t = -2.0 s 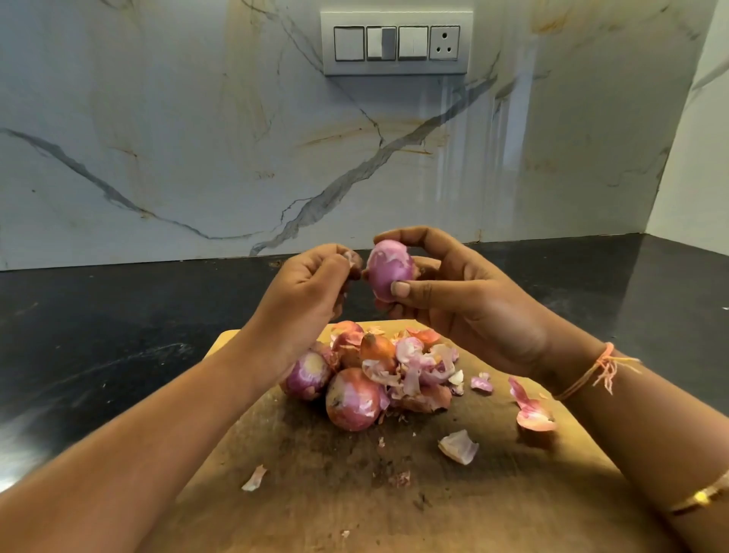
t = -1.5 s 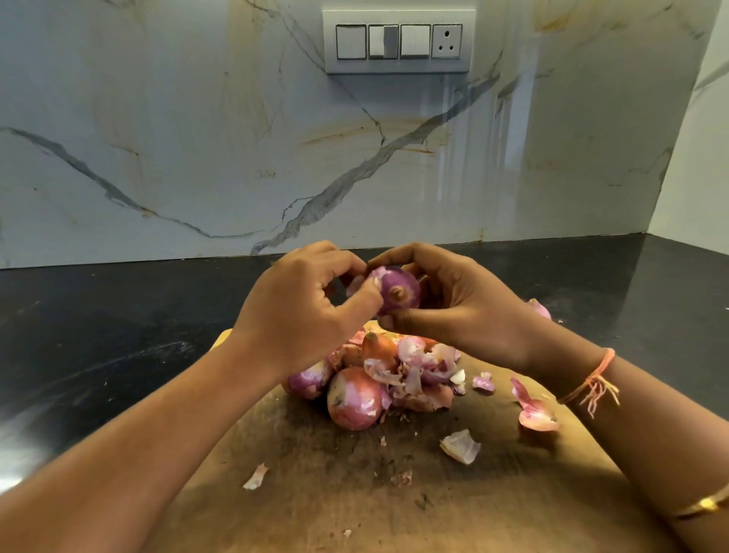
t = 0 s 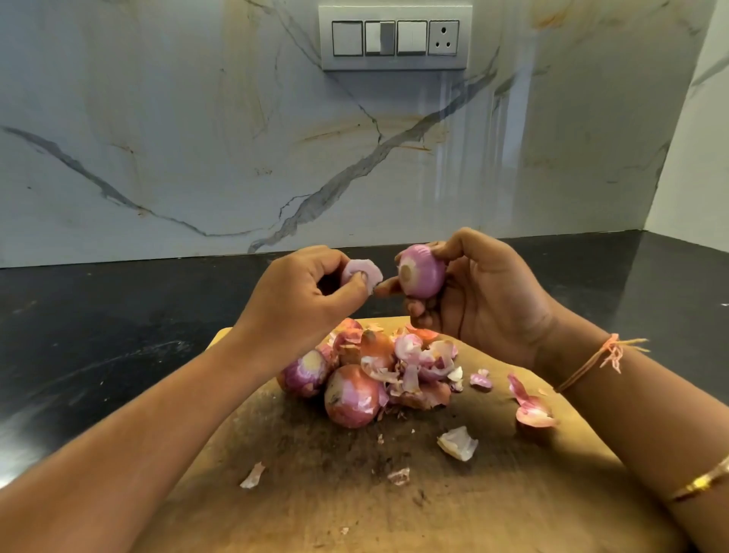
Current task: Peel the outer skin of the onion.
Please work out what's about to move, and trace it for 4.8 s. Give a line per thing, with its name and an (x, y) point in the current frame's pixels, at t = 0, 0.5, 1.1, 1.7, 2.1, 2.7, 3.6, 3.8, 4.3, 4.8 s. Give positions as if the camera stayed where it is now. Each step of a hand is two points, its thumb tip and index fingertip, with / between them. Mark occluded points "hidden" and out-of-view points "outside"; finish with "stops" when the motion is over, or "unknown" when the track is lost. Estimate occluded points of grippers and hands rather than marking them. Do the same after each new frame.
small purple onion: (420, 271) (410, 272) (396, 287) (387, 294) (384, 285) (397, 280) (399, 265) (411, 277) (427, 289) (410, 281)
pale pink onion peel: (362, 274) (407, 377) stops
left hand: (374, 270)/(352, 298) (380, 286)/(378, 283) (375, 276)/(384, 262) (373, 272)/(379, 269) (364, 263)/(376, 256) (373, 262)/(386, 253) (375, 272)/(373, 284) (389, 278)/(392, 281) (385, 281)/(398, 284) (390, 273)/(397, 268)
right hand: (429, 254)/(390, 266) (396, 284)/(396, 255) (378, 314)/(371, 258) (369, 325)/(360, 278) (366, 317)/(355, 265) (410, 273)/(369, 275) (383, 274)/(370, 256) (400, 248)/(381, 279) (413, 256)/(400, 317) (401, 241)/(382, 293)

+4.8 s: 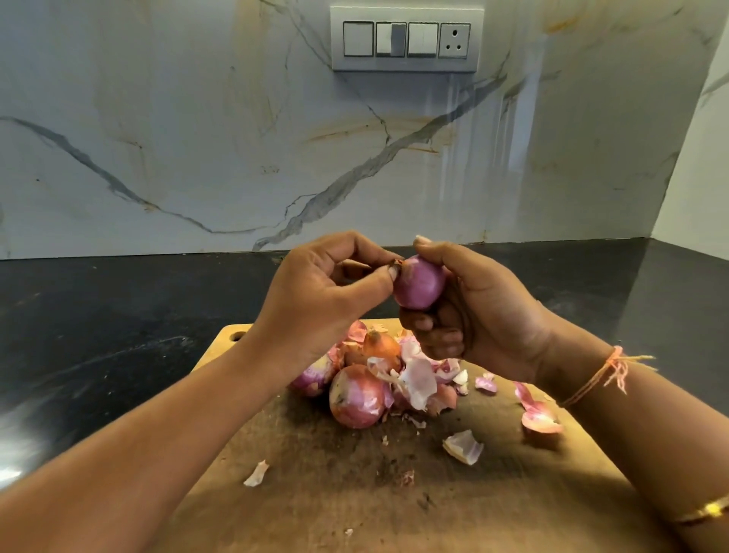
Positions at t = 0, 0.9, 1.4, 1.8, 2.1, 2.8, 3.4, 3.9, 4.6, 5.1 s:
small purple onion: (418, 283) (400, 260) (412, 270) (409, 271) (398, 272) (413, 277) (412, 274) (424, 284) (408, 269) (394, 271)
left hand: (399, 275)/(407, 269) (385, 259)/(379, 258) (392, 259)/(391, 255) (394, 262)/(390, 256) (383, 258)/(381, 261) (391, 261)/(387, 260) (388, 265)/(395, 262) (403, 284)/(399, 279) (382, 259)/(379, 256) (381, 255)/(374, 260)
right hand: (411, 243)/(390, 294) (396, 252)/(385, 252) (414, 246)/(383, 282) (411, 246)/(382, 290) (410, 240)/(376, 302) (419, 251)/(374, 311) (409, 255)/(386, 291) (419, 251)/(407, 320) (408, 252)/(391, 264) (395, 244)/(369, 258)

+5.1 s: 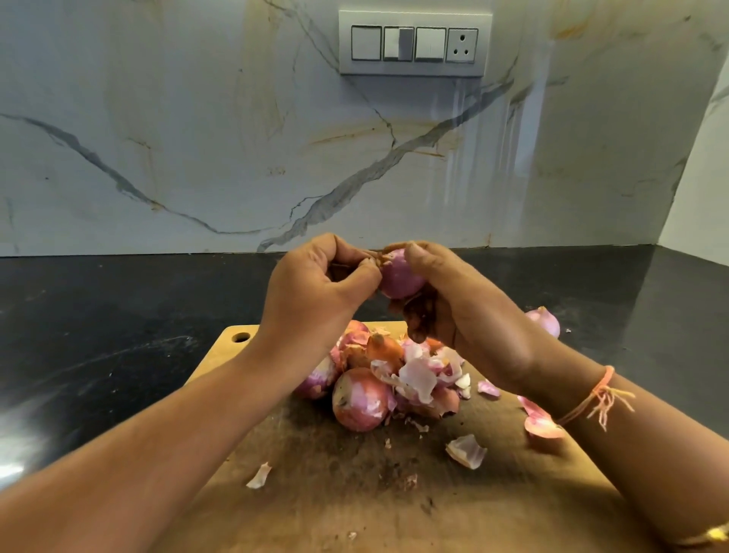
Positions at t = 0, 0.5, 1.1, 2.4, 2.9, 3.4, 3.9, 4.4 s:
small purple onion: (400, 275) (417, 272) (419, 279) (569, 356) (572, 347) stops
reddish-brown onion: (361, 400) (361, 400) (361, 400) (361, 400) (361, 400) (361, 400) (362, 397) (386, 252)
left hand: (386, 259)/(379, 264) (395, 263)/(397, 253) (375, 260)/(378, 257) (364, 286)/(389, 293) (351, 276)/(373, 280) (329, 273)/(349, 279) (317, 263)/(339, 269) (390, 276)/(372, 216)
right hand: (400, 248)/(374, 261) (393, 273)/(398, 259) (433, 273)/(389, 283) (567, 353)/(550, 335) (548, 330)/(545, 312) (372, 341)/(361, 315) (329, 423)/(344, 364) (393, 230)/(365, 261)

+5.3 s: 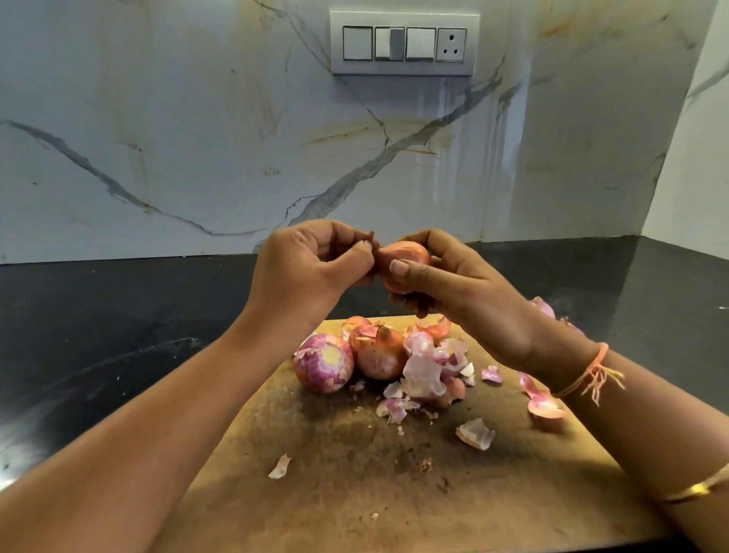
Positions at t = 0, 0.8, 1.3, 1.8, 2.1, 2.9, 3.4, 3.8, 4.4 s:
reddish-brown onion: (402, 265) (417, 265) (413, 271) (413, 279) (418, 275) (427, 260) (419, 262) (412, 272) (416, 267)
left hand: (374, 244)/(376, 244) (379, 262)/(394, 252) (380, 264)/(395, 258) (385, 275)/(378, 294) (381, 269)/(393, 287) (365, 251)/(388, 276) (394, 257)/(397, 245) (391, 258)/(394, 254) (390, 249)/(400, 243)
right hand: (395, 266)/(383, 253) (410, 260)/(395, 257) (393, 274)/(391, 260) (403, 266)/(386, 276) (419, 265)/(388, 280) (434, 253)/(395, 261) (392, 278)/(404, 240) (380, 290)/(394, 250) (411, 281)/(399, 252)

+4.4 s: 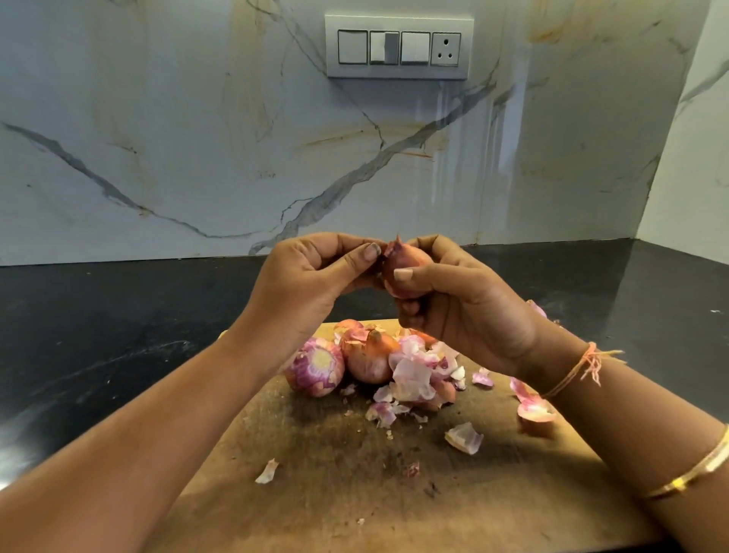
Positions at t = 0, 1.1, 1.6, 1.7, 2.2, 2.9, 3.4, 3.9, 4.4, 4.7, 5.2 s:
reddish-brown onion: (406, 270) (396, 276) (392, 284) (389, 280) (399, 274) (393, 279) (392, 278) (388, 279) (397, 273) (405, 271) (397, 278)
left hand: (378, 253)/(389, 247) (379, 261)/(389, 243) (381, 258)/(381, 257) (373, 252)/(376, 254) (370, 257)/(375, 259) (383, 272)/(379, 265) (378, 273)/(379, 270) (367, 262)/(372, 265) (344, 255)/(347, 262) (394, 279)/(391, 248) (386, 257)/(381, 266)
right hand: (399, 284)/(389, 255) (416, 269)/(376, 266) (400, 285)/(379, 266) (394, 280)/(377, 266) (388, 281)/(385, 250) (396, 286)/(372, 262) (396, 285)/(373, 261) (382, 287)/(370, 261) (423, 273)/(380, 254) (421, 263)/(387, 261) (383, 285)/(373, 263)

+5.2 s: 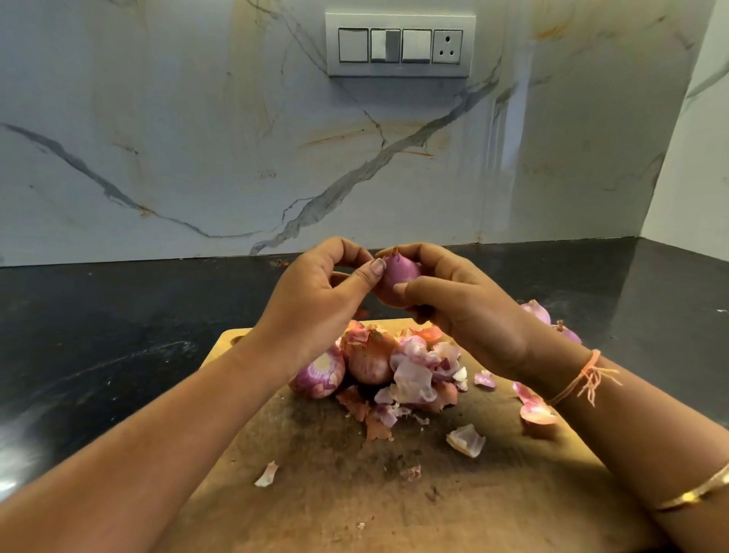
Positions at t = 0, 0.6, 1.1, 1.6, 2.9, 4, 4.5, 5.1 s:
reddish-brown onion: (398, 279) (406, 264) (395, 272) (394, 278) (393, 276) (397, 268) (395, 276) (397, 270)
left hand: (387, 258)/(381, 267) (399, 278)/(396, 246) (398, 300)/(388, 252) (399, 307)/(378, 282) (403, 297)/(385, 268) (375, 263)/(367, 250) (386, 265)/(379, 256) (373, 263)/(378, 258)
right hand: (384, 286)/(374, 264) (408, 266)/(389, 252) (414, 252)/(377, 248) (411, 258)/(378, 252) (408, 267)/(380, 258) (397, 275)/(391, 246) (400, 281)/(373, 256) (419, 277)/(377, 247)

